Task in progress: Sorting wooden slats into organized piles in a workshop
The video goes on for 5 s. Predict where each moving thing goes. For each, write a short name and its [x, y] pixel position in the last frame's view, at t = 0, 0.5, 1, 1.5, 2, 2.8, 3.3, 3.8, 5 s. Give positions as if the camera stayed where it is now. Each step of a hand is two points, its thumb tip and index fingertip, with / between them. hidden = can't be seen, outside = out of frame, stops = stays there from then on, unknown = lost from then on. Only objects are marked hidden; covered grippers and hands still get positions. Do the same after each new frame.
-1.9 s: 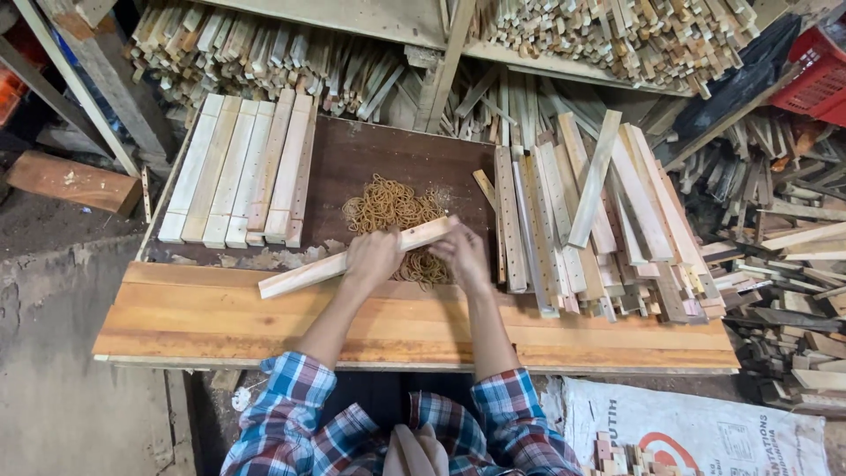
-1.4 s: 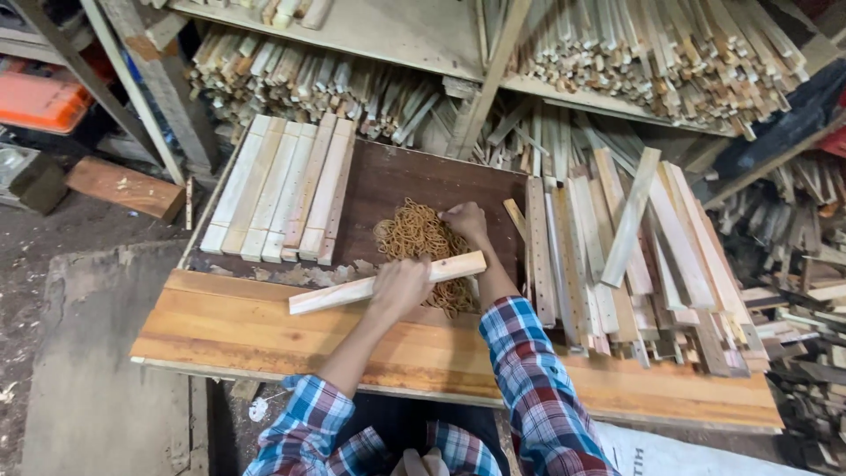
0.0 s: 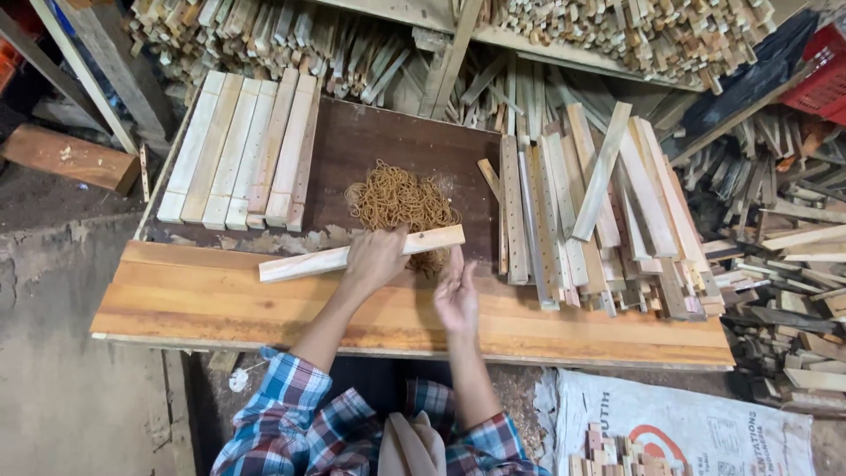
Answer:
pale drilled slat bundle: [362, 254] [365, 272] [419, 206] [428, 208] [350, 267] [354, 267] [352, 266] [347, 255] [339, 233]
tan rubber band: hidden hidden hidden hidden hidden [427, 175] [454, 213] [443, 257] hidden
left hand: [407, 258]/[402, 243] [410, 285]/[410, 278] [412, 246]/[383, 195] [406, 263]/[397, 235] [382, 265]/[384, 258] [394, 264]/[392, 254] [397, 268]/[388, 255] [395, 249]/[385, 242] [366, 257]/[370, 254]
right hand: [472, 265]/[459, 246] [450, 252]/[448, 254] [454, 280]/[442, 277] [475, 222]/[472, 199] [438, 234]/[440, 217] [422, 174]/[424, 169] [457, 210]/[464, 200] [479, 287]/[455, 312] [375, 293]/[372, 286]

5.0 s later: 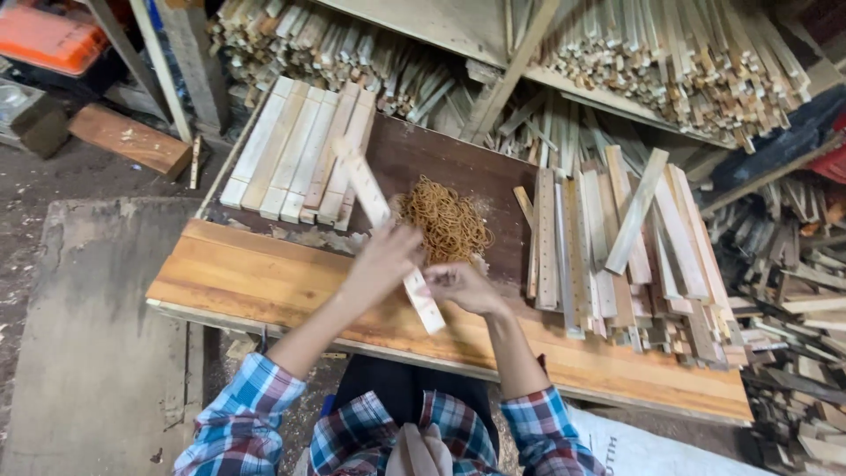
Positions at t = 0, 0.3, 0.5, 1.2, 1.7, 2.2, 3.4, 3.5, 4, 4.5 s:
pale drilled slat bundle: [387, 235] [339, 150] [311, 128] [328, 140] [313, 141] stops
peach drilled slat bundle: [545, 239] [545, 239] [545, 239] [545, 239] [545, 239] [542, 231] [532, 239] [531, 238] stops
left hand: [408, 261]/[411, 259] [337, 173]/[325, 152] [310, 152]/[301, 136] [312, 162]/[304, 153] [453, 228]/[458, 213] [535, 278]/[524, 260] [526, 289]/[513, 270] stops
right hand: [415, 296]/[413, 289] [335, 195]/[338, 186] [304, 171]/[312, 159] [318, 168]/[340, 140] [449, 240]/[453, 225] [540, 295]/[546, 281] [523, 291]/[531, 277] [520, 294]/[528, 280] [523, 292]/[523, 277] [520, 292]/[519, 281]

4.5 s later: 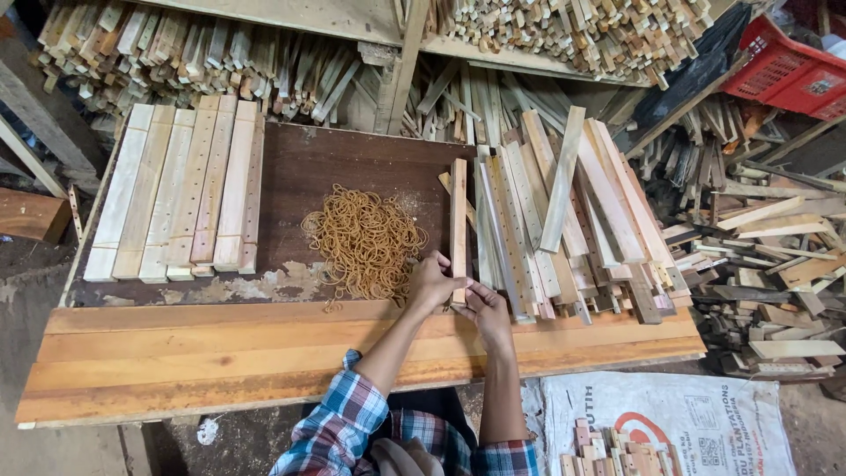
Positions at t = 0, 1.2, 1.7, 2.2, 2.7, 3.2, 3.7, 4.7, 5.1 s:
grey-green slat bundle: [563, 178] [465, 220] [464, 217] [457, 261] [395, 264] [296, 296] [290, 298] [287, 298] [312, 281]
peach drilled slat bundle: [459, 231] [440, 217] [441, 217] [437, 231] stops
left hand: [469, 285]/[450, 270] [450, 260]/[439, 263] [454, 260]/[452, 249] [466, 281]/[459, 272] [386, 318]/[379, 295] [320, 319]/[300, 299] [366, 294]/[362, 274] [354, 294]/[349, 281] [371, 273]/[370, 255]
right hand: [467, 290]/[465, 277] [461, 282]/[470, 253] [466, 278]/[466, 250] [457, 309]/[467, 281] [423, 288]/[435, 253] [404, 260]/[397, 248] [393, 261]/[390, 253] [400, 224]/[394, 219] [381, 285]/[382, 285]

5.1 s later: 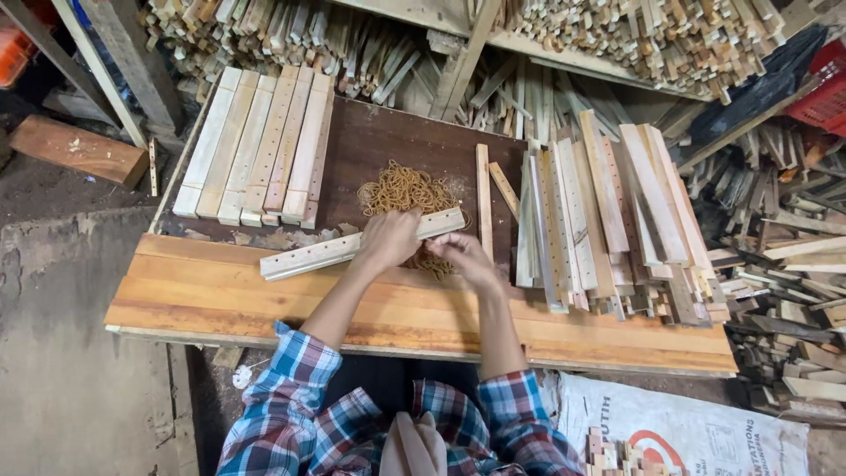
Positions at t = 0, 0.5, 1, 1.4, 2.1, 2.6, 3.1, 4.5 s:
grey-green slat bundle: [362, 245] [363, 256] [361, 259] [362, 251] [395, 214] [438, 206] [451, 224] [364, 232]
left hand: [417, 244]/[417, 228] [424, 257]/[416, 247] [422, 262]/[426, 238] [421, 243]/[423, 223] [429, 253]/[443, 246] [448, 250]/[443, 233] [450, 263]/[445, 246] [402, 228]/[392, 211]
right hand: [430, 251]/[431, 252] [450, 241]/[452, 215] [432, 251]/[430, 233] [499, 280]/[485, 254] [453, 298]/[450, 274] [438, 286]/[428, 294] [431, 286]/[419, 296] [444, 189]/[442, 186]

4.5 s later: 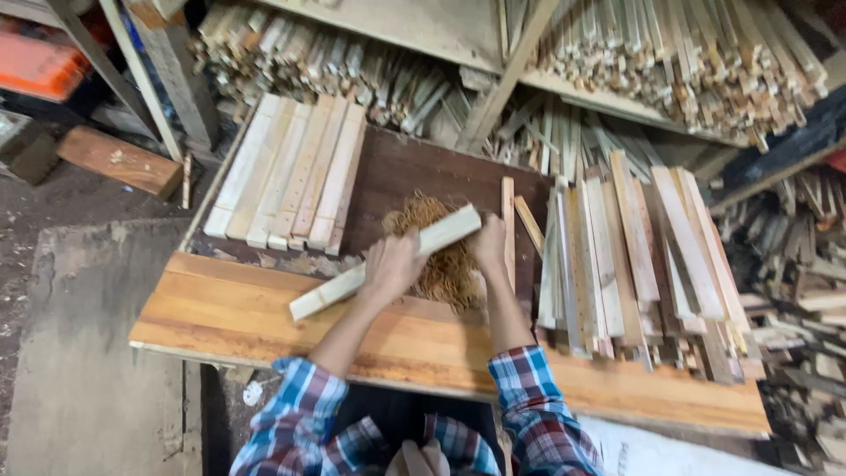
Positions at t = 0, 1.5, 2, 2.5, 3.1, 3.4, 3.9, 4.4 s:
grey-green slat bundle: [386, 263] [414, 306] [408, 279] [336, 172] [286, 160] stops
left hand: [424, 261]/[415, 242] [474, 314]/[460, 293] [438, 329]/[445, 306] [336, 216]/[335, 193] [274, 180]/[278, 164] [276, 183]/[284, 170] [418, 209]/[419, 184] [498, 269]/[502, 260]
right hand: [467, 222]/[466, 218] [532, 295]/[507, 264] [459, 354]/[457, 328] [320, 227]/[327, 237] [276, 193]/[293, 168] [288, 204]/[295, 169] [429, 231]/[436, 217] [494, 289]/[494, 275]

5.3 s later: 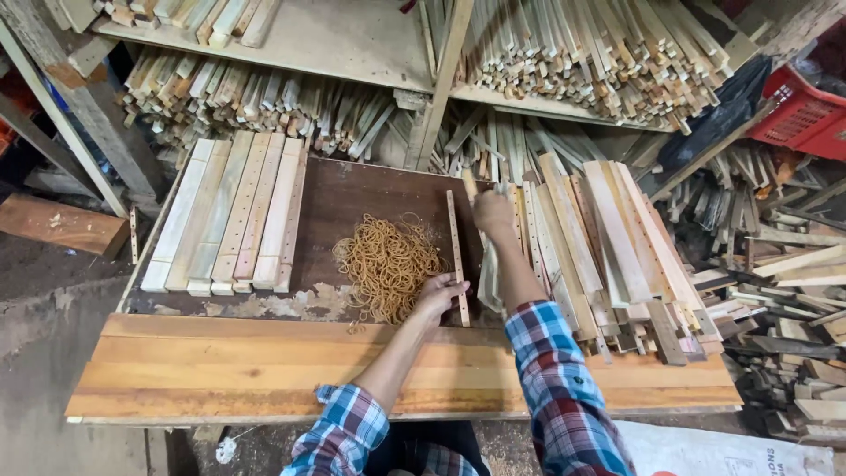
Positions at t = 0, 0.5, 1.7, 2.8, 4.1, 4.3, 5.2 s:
peach drilled slat bundle: [457, 258] [462, 258] [356, 309] [334, 316] [337, 310] [335, 307] [357, 294]
tan rubber band: hidden hidden hidden [412, 218] [415, 330] [431, 314] hidden
left hand: [467, 282]/[460, 275] [471, 289]/[463, 279] [288, 338]/[297, 337] [386, 318]/[385, 295] [394, 306]/[391, 299] [395, 299]/[386, 292] [407, 315]/[421, 307]
right hand: [476, 210]/[478, 214] [493, 203]/[496, 210] [446, 281]/[438, 281] [409, 215]/[411, 218] [417, 357]/[432, 345] [473, 347]/[456, 354] [413, 354]/[410, 347]

